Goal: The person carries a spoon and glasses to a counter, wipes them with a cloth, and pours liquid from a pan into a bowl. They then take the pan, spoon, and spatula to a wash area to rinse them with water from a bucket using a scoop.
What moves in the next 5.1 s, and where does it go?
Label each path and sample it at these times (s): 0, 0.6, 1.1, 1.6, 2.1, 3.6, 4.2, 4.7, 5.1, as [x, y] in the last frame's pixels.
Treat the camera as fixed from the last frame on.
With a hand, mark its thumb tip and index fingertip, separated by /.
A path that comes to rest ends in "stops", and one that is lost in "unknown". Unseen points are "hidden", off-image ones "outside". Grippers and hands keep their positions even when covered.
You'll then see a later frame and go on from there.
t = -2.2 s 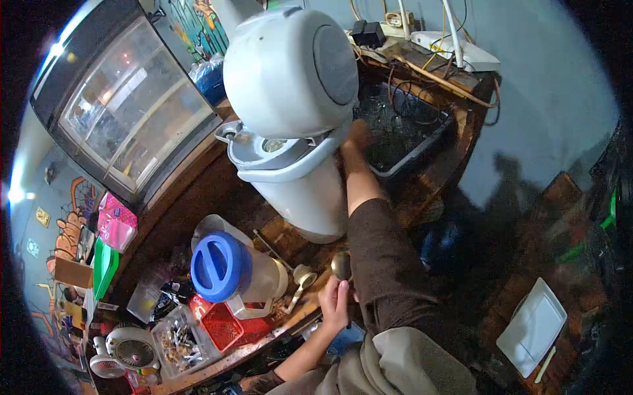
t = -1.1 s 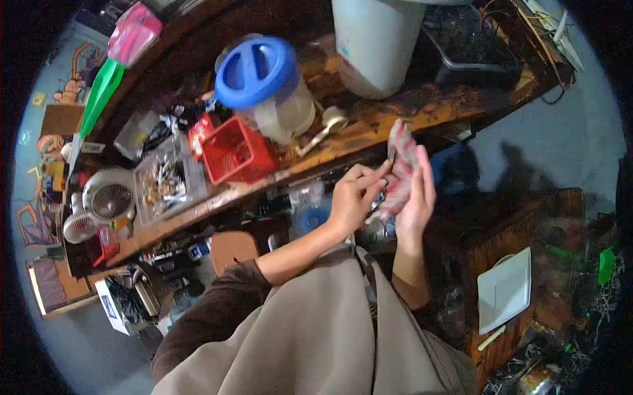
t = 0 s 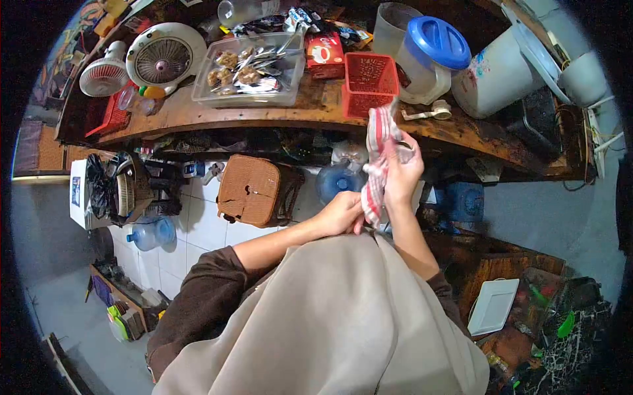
metal spoon: [396, 148] [394, 142] [358, 147] [369, 71] hidden hidden hidden hidden hidden
red and white checked cloth: [378, 163] [365, 181] [383, 201] [398, 207] [455, 232] outside outside outside outside
left hand: [368, 195]/[366, 216] [331, 154]/[329, 155] [349, 111]/[357, 107] [362, 47]/[369, 41] [363, 52]/[359, 32] [385, 347]/[395, 346] outside outside outside
right hand: [389, 141]/[398, 134] [381, 147]/[368, 157] [360, 170]/[355, 178] [380, 182]/[376, 183] [407, 202]/[404, 201] [368, 373]/[375, 371] outside/[291, 393] outside outside

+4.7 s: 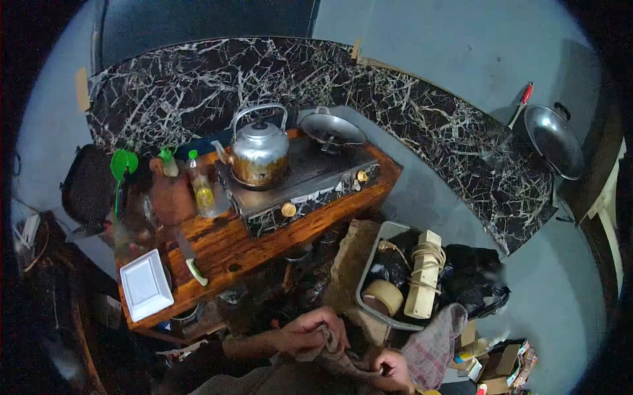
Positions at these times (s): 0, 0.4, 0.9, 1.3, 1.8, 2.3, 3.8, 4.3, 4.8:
red and white checked cloth: [346, 362] [398, 334] hidden hidden outside [483, 381] outside hidden hidden
knife with cream handle: [190, 260] [190, 260] [190, 260] [190, 260] [190, 260] [190, 260] [190, 260] [190, 260] [200, 249]
left hand: [319, 338]/[332, 335] [365, 341]/[372, 328] outside outside outside [458, 373]/[461, 360] outside/[224, 393] [142, 319]/[133, 299] [137, 316]/[133, 301]
right hand: [381, 370]/[375, 367] [411, 377]/[417, 371] unknown

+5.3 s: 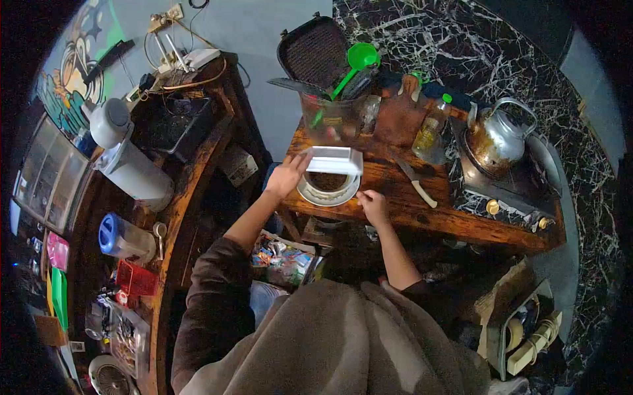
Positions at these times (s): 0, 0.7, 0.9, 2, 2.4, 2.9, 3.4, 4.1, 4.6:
white square plate: [332, 161] [328, 162] [400, 224] [385, 217] [391, 212] [422, 201] [411, 210] stops
metal wok: [545, 166] [545, 166] [545, 166] [547, 165] [546, 167] [558, 176] [576, 200] [361, 185] [269, 175]
metal spatula: hidden hidden hidden [540, 180] [531, 175] [544, 180] [569, 227] [384, 257] [314, 216]
left hand: [298, 171]/[310, 153] [287, 184]/[288, 186] [364, 224]/[365, 228] [550, 186]/[557, 186] [543, 191]/[546, 191] [376, 204]/[394, 208] [390, 174]/[392, 159] [293, 90]/[303, 106] [186, 136]/[188, 151]
right hand: [358, 194]/[360, 197] [469, 186]/[471, 191] [525, 185]/[524, 195] [563, 194]/[558, 191] [554, 189]/[548, 193] [564, 201]/[562, 200] [594, 255]/[587, 253] [457, 245]/[447, 240] [354, 178]/[347, 189]

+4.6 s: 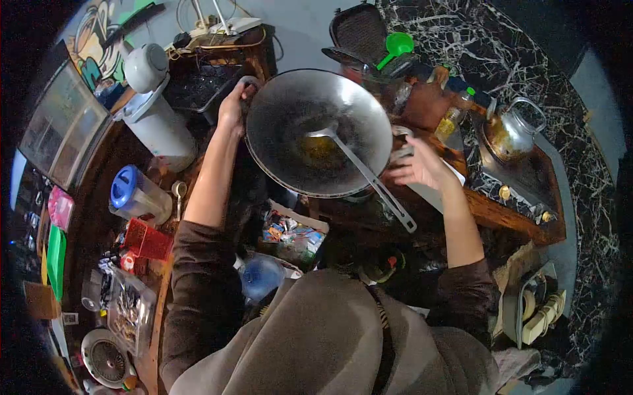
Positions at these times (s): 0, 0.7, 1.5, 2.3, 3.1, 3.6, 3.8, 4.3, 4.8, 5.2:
metal wok: [318, 132] [321, 117] [340, 127] [382, 115] [382, 112] [387, 109] [394, 108] [400, 104] [408, 102] [408, 101]
metal spatula: [364, 172] [378, 134] [382, 128] [398, 129] [402, 128] [403, 128] [406, 127] [407, 126] [409, 126] [394, 115]
left hand: [243, 82]/[243, 95] [247, 79]/[253, 88] [282, 125]/[273, 119] [342, 119]/[334, 113] [352, 116]/[350, 126] [359, 117]/[356, 125] [366, 117]/[362, 125] [375, 117]/[368, 121] [383, 119]/[376, 129] [384, 121]/[375, 133]
right hand: [409, 137]/[395, 150] [405, 158]/[403, 144] [411, 151]/[407, 139] [424, 148]/[418, 138] [428, 148]/[421, 136] [427, 147]/[422, 136] [431, 145]/[424, 132] [432, 144]/[425, 130] [433, 143]/[427, 130] [419, 133]/[409, 120]

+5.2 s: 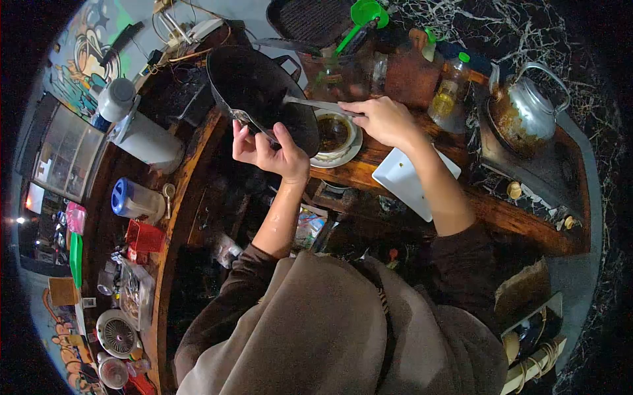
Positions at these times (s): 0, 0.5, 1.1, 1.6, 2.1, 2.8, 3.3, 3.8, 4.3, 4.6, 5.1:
metal spatula: [321, 105] [342, 102] [321, 94] [342, 112] [355, 120] [338, 122] [349, 125] [357, 123] [295, 106] [344, 122] [363, 116]
left hand: [275, 123]/[277, 137] [273, 125]/[275, 139] [272, 127]/[274, 136] [261, 124]/[259, 126] [259, 122]/[264, 135] [262, 120]/[267, 135] [261, 121]/[265, 137] [259, 120]/[264, 138] [256, 121]/[264, 139] [247, 117]/[258, 134] [248, 117]/[255, 130]
right hand: [358, 121]/[345, 106] [381, 116]/[367, 103] [347, 113]/[338, 97] [375, 128]/[360, 112] [390, 135]/[375, 123] [367, 140]/[356, 127] [384, 140]/[369, 129] [394, 142]/[380, 128] [320, 123]/[309, 109] [380, 141]/[369, 131] [391, 126]/[400, 133]

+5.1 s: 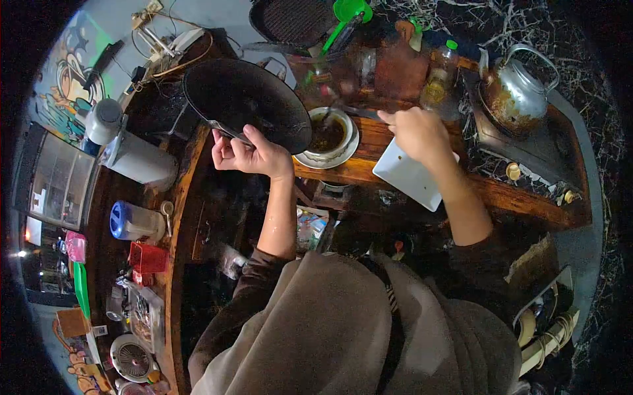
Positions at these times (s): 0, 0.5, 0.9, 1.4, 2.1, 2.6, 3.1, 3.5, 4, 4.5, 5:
white square plate: [414, 171] [414, 171] [414, 171] [414, 171] [414, 171] [414, 171] [414, 171] [414, 171] [414, 171] [409, 163] [411, 158]
metal wok: [247, 107] [245, 110] [245, 101] [248, 98] [246, 93] [251, 96] [246, 105] [235, 128] [233, 157] [237, 165] [223, 168]
metal spatula: [361, 113] [352, 112] [324, 117] [343, 116] [348, 112] [307, 107] [347, 114] [358, 113] [257, 161] [274, 188] [260, 189]
left hand: [245, 125]/[253, 137] [244, 125]/[254, 144] [244, 120]/[253, 138] [245, 118]/[255, 137] [255, 126]/[260, 145] [260, 126]/[266, 146] [241, 125]/[249, 142] [190, 153]/[197, 149] [175, 190]/[178, 184] [172, 199]/[176, 196] [164, 200]/[166, 196]
right hand: [390, 121]/[399, 127] [385, 130]/[374, 118] [355, 131]/[342, 122] [380, 130]/[371, 124] [368, 119]/[383, 133] [347, 125]/[328, 111] [377, 130]/[367, 118] [391, 136]/[385, 120] [285, 177]/[284, 158] [404, 185]/[412, 176] [420, 195]/[421, 194]

